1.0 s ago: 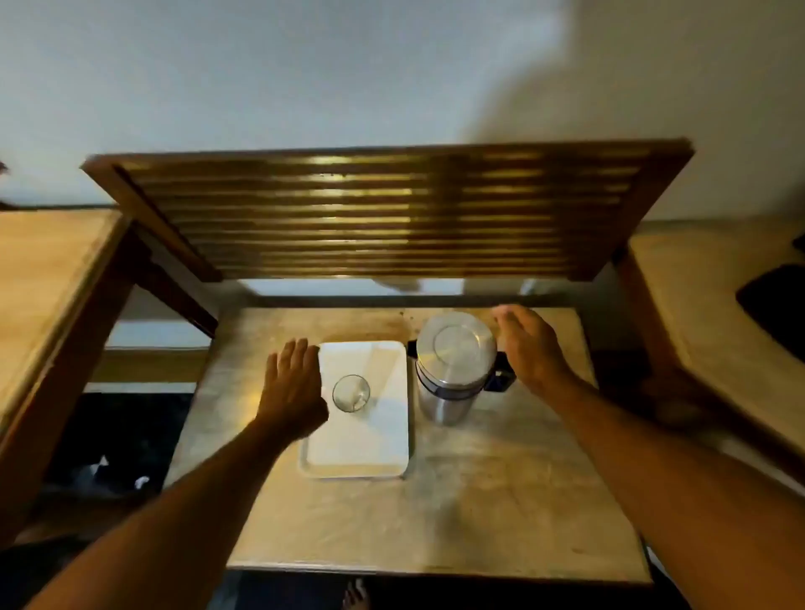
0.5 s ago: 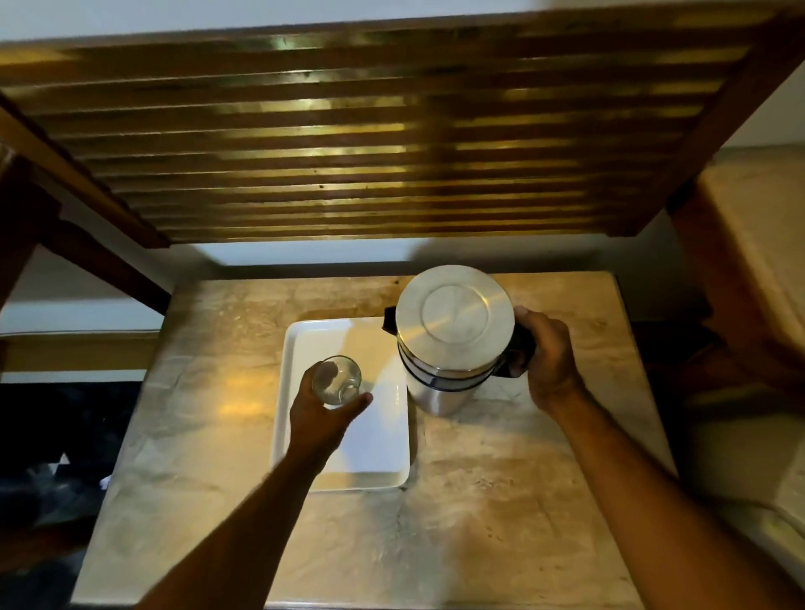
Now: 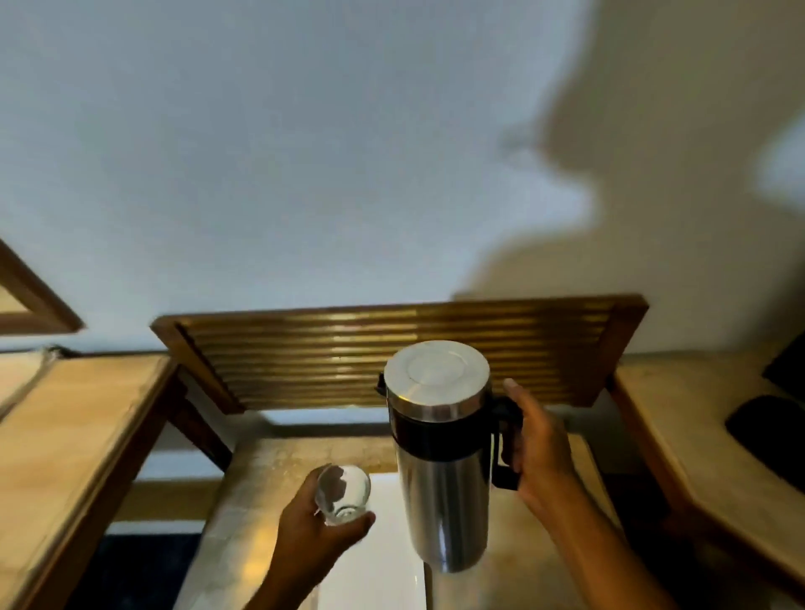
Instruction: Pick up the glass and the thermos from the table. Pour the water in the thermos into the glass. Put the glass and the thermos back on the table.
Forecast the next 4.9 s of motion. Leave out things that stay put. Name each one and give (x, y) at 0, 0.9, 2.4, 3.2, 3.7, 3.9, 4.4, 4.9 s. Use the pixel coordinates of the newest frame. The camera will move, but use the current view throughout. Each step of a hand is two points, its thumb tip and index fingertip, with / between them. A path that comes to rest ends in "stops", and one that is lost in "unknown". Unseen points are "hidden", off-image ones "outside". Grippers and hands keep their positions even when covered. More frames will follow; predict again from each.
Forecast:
clear drinking glass: (342, 496) (135, 233) (237, 229) (139, 179) (330, 354) (364, 436) (381, 521) (384, 532)
steel thermos with dark blue handle: (441, 453) hidden hidden hidden (483, 343) (476, 431) (479, 488) (467, 496)
left hand: (375, 528)/(346, 475) (255, 197)/(162, 87) (319, 206)/(266, 119) (214, 149)/(199, 59) (373, 391)/(332, 317) (394, 463)/(364, 410) (405, 540)/(377, 504) (410, 550)/(381, 517)

